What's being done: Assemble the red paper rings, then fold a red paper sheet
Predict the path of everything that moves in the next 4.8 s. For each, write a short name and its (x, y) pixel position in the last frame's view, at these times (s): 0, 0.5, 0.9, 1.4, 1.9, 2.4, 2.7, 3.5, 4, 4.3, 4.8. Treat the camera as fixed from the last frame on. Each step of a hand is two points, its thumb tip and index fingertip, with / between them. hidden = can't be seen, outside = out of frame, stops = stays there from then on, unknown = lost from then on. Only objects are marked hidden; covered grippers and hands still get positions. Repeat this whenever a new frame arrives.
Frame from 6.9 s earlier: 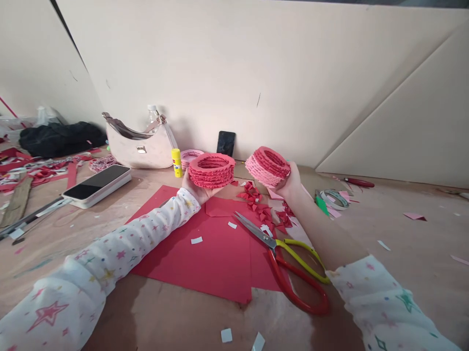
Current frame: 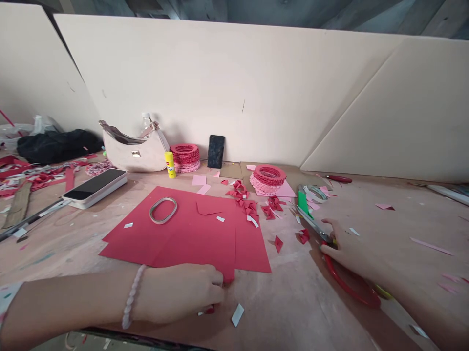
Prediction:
large red paper sheet: (185, 232) (185, 232) (185, 232) (185, 232) (185, 232) (185, 232) (185, 232) (204, 238) (210, 247) (208, 247) (212, 247)
small red paper rectangle: (210, 207) (210, 207) (210, 207) (210, 207) (210, 207) (210, 207) (210, 207) (210, 207) (244, 223) (240, 223) (224, 208)
square white paper scrap: (210, 310) (210, 310) (210, 310) (210, 310) (219, 273) (245, 260) (271, 246) stops
small white paper scrap: (221, 218) (221, 218) (220, 221) (244, 213) (267, 217) (267, 217) (267, 217) hidden hidden hidden hidden
left hand: (210, 308)/(210, 318) (211, 297)/(212, 309) (219, 219)/(221, 220) (241, 208)/(246, 214) (225, 282)/(230, 268) (228, 273)/(224, 284) (245, 227)/(256, 233) (237, 271)/(253, 249) (236, 241)/(250, 236) (225, 239)/(240, 228) (194, 208)/(206, 202)
right hand: (324, 240)/(321, 219) (298, 261)/(284, 243) (250, 310)/(238, 316) (245, 309)/(242, 319) (235, 318)/(231, 303) (234, 304)/(229, 303) (230, 311)/(227, 299) (259, 267)/(248, 274) (262, 226)/(249, 211) (240, 295)/(221, 257) (251, 310)/(228, 262)

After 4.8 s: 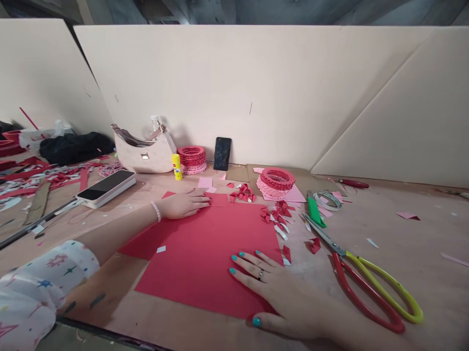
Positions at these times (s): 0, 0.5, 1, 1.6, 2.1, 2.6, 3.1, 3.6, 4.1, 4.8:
large red paper sheet: (216, 254) (219, 253) (221, 251) (221, 251) (221, 251) (224, 254) (224, 253) (225, 249) (237, 246) (248, 229)
small red paper rectangle: (226, 210) (212, 197) stops
left hand: (199, 211)/(212, 205) (184, 210)/(198, 204) (213, 240)/(224, 222) (203, 222)/(207, 209) unknown

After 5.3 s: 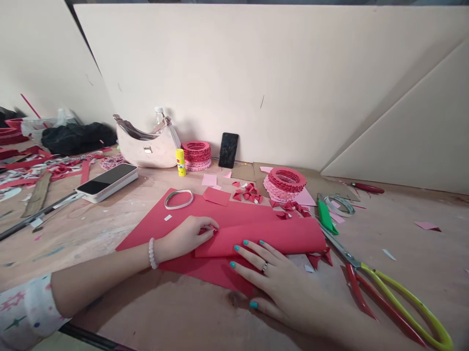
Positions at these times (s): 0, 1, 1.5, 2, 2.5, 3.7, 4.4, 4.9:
left hand: (213, 229)/(219, 230) (202, 217)/(207, 218) (203, 219)/(205, 221) (202, 219)/(204, 222) (201, 216)/(206, 217) (203, 220)/(206, 219) (199, 216)/(206, 216) (199, 216)/(206, 217)
right hand: (255, 304)/(232, 270) (244, 282)/(229, 250) (241, 280)/(229, 245) (211, 271)/(207, 237) (212, 281)/(205, 242) (211, 280)/(205, 242) unknown

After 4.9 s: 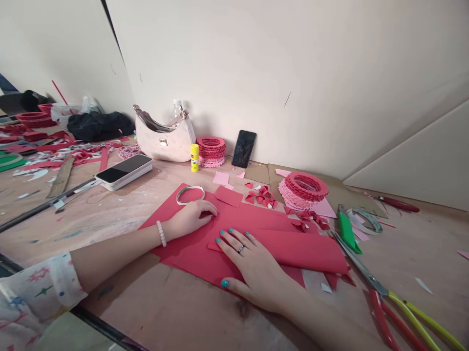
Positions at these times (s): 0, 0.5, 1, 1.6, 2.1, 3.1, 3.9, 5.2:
large red paper sheet: (276, 245) (276, 244) (277, 242) (275, 232) (275, 231) (263, 235) (259, 241) (260, 248)
left hand: (210, 216)/(217, 217) (216, 222)/(218, 219) (215, 221)/(219, 219) (214, 223)/(219, 221) (215, 223)/(219, 220) (229, 273)/(239, 238) (211, 292)/(231, 249) (204, 232)/(210, 222)

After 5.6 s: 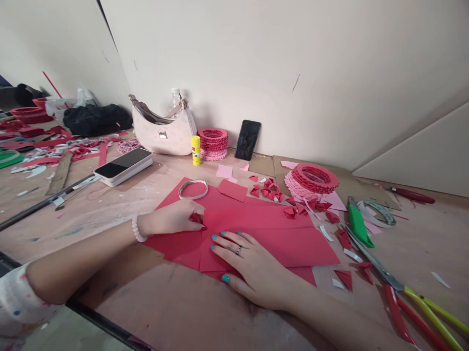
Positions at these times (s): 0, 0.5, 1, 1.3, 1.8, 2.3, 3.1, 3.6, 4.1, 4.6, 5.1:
large red paper sheet: (267, 244) (267, 243) (268, 243) (269, 246) (269, 246) (269, 246) (268, 245) (267, 244) (269, 246) (267, 253) (274, 264)
left hand: (207, 229)/(202, 233) (200, 226)/(199, 232) (177, 175)/(174, 174) (161, 169)/(148, 157) (204, 208)/(208, 198) (205, 216)/(215, 204) (207, 227)/(220, 198) (204, 228)/(222, 208) (200, 224)/(222, 218) (197, 231)/(221, 219) (207, 249)/(204, 247)

